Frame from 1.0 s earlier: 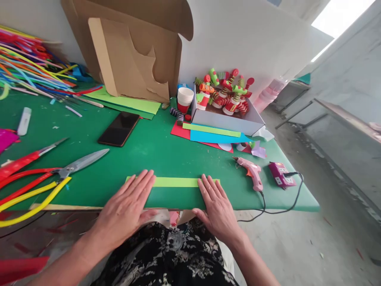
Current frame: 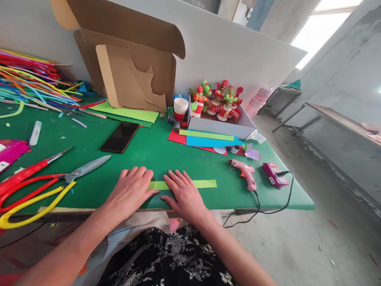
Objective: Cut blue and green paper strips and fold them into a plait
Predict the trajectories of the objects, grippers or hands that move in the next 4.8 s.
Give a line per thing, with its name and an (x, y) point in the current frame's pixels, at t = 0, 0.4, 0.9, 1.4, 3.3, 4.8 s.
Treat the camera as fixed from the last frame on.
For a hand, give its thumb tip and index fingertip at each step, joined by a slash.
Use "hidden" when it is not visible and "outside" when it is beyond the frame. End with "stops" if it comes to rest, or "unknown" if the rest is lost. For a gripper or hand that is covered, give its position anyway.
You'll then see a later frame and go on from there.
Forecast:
green paper strip: (161, 185) (165, 191) (169, 191) (172, 188) hidden (183, 135)
left hand: (154, 185)/(151, 183) (157, 187)/(156, 196) (153, 187)/(158, 183) (134, 187)/(131, 200) unknown
right hand: (161, 197)/(163, 176) (166, 192)/(166, 188) (190, 188)/(189, 195) (207, 186)/(206, 195) (223, 163)/(212, 170) (184, 125)/(179, 135)

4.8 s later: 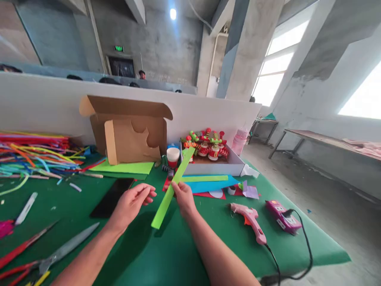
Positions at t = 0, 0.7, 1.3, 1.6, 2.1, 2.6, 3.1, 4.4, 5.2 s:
green paper strip: (173, 188) (176, 192) (173, 181) (171, 178) (167, 178) (184, 185) (171, 195) (155, 207) (162, 208)
left hand: (155, 190)/(155, 196) (179, 202)/(166, 209) (154, 185)/(147, 185) (146, 177)/(140, 179) (143, 176)/(138, 178) (166, 191)/(160, 197) (167, 203)/(157, 210) (166, 200)/(157, 206) (171, 208)/(162, 214)
right hand: (171, 179)/(169, 187) (182, 180)/(180, 188) (193, 174)/(194, 180) (196, 172)/(195, 182) (199, 172)/(198, 178) (173, 183)/(173, 193) (180, 178)/(178, 188) (193, 172)/(187, 179) (176, 181)/(175, 189)

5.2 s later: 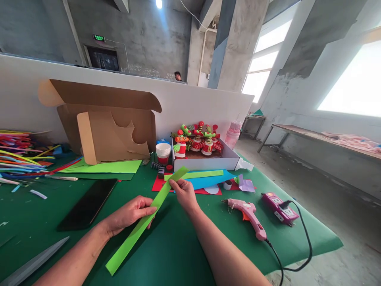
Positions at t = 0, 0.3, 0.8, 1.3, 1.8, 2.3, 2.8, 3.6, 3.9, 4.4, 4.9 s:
green paper strip: (152, 211) (149, 217) (147, 209) (155, 202) (157, 204) (153, 211) (152, 191) (178, 179) (161, 207) (147, 231) (140, 233)
left hand: (162, 210)/(152, 218) (161, 214)/(148, 220) (157, 206)/(146, 215) (164, 207)/(154, 214) (161, 212)/(149, 219) (157, 217)/(141, 221) (157, 198)/(152, 204) (162, 217)/(146, 220) (151, 188)/(147, 202) (163, 212)/(150, 217) (165, 212)/(153, 223)
right hand: (167, 178)/(167, 188) (177, 173)/(177, 183) (191, 166)/(186, 172) (157, 190)/(147, 196) (175, 174)/(174, 185) (190, 167)/(186, 171) (160, 187)/(153, 187) (179, 173)/(180, 182) (162, 193)/(162, 201) (152, 197)/(156, 197) (161, 187)/(163, 193)

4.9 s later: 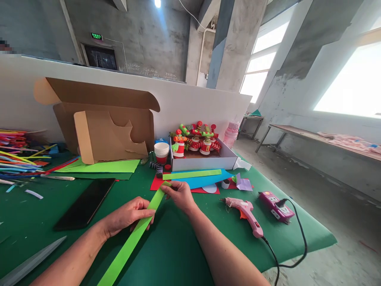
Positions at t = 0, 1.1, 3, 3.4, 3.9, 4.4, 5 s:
green paper strip: (138, 232) (145, 221) (151, 203) (151, 206) (149, 199) (151, 204) (150, 218)
left hand: (163, 211)/(151, 222) (163, 222)/(149, 227) (162, 205)/(154, 221) (160, 212)/(152, 229) (157, 198)/(154, 214) (161, 203)/(156, 222) (159, 204)/(155, 219)
right hand: (159, 186)/(161, 192) (167, 178)/(171, 187) (165, 178)/(159, 189) (181, 169)/(176, 177) (190, 164)/(183, 172) unknown

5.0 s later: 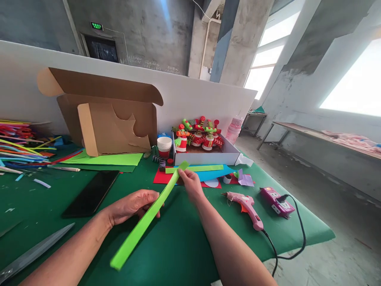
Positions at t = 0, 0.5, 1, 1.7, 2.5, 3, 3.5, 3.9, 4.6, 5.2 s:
green paper strip: (154, 209) (143, 227) (155, 225) (146, 205) (143, 207) (143, 209) (143, 208) (142, 210) (142, 209) (135, 210)
blue paper strip: hidden hidden hidden hidden hidden hidden (194, 172) (194, 172) (193, 175) (170, 205)
stack of blue paper strips: (205, 175) (205, 175) (205, 175) (205, 175) (205, 175) (205, 175) (195, 158) (201, 158) (199, 157) (202, 170)
green paper strip: (196, 168) (196, 168) (196, 168) (196, 168) (196, 168) (196, 168) (170, 159) (171, 163) (197, 162) (198, 164)
left hand: (163, 195)/(159, 210) (166, 199)/(150, 206) unknown
right hand: (175, 168)/(177, 178) (169, 174)/(174, 183) (171, 172)/(174, 179) (185, 166)/(183, 171) (192, 168)/(189, 169) (197, 175)/(188, 166) (201, 163)/(200, 157) (199, 173)/(194, 170) (201, 172)/(195, 174) (157, 170)/(161, 180)

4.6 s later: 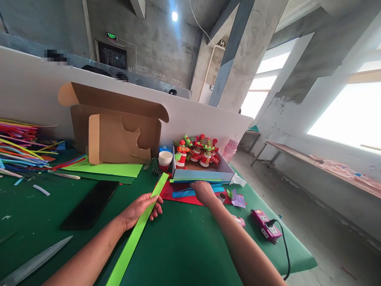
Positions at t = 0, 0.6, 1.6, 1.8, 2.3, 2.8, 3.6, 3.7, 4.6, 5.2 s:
green paper strip: (141, 225) (132, 226) (134, 227) (135, 228) (128, 225) (139, 236) (133, 260) (135, 261) (131, 264) (128, 266)
blue paper strip: (190, 193) (172, 227) (177, 232) (177, 236) (174, 228) (165, 206) (214, 251) (215, 252) (194, 240) (192, 241)
pink hot glue gun: (239, 222) (239, 222) (239, 222) (239, 222) (239, 222) (239, 222) (239, 222) (239, 222) (236, 224) (234, 208)
stack of blue paper strips: (196, 176) (198, 189) stops
left hand: (163, 194)/(161, 202) (153, 186)/(151, 191) (163, 198)/(156, 201) (164, 199)/(156, 202) (154, 189)/(144, 189) (166, 199)/(160, 202) (173, 215)/(165, 224) (174, 215)/(166, 225) (170, 204)/(165, 212) (170, 205)/(164, 212)
right hand: (197, 189)/(191, 190) (160, 189)/(161, 197) (156, 203)/(161, 208) (157, 201)/(162, 208) (167, 225)/(171, 228) (167, 207)/(163, 206) (161, 205)/(163, 211) (163, 207)/(164, 211) (238, 232)/(241, 233) (235, 220)/(234, 221)

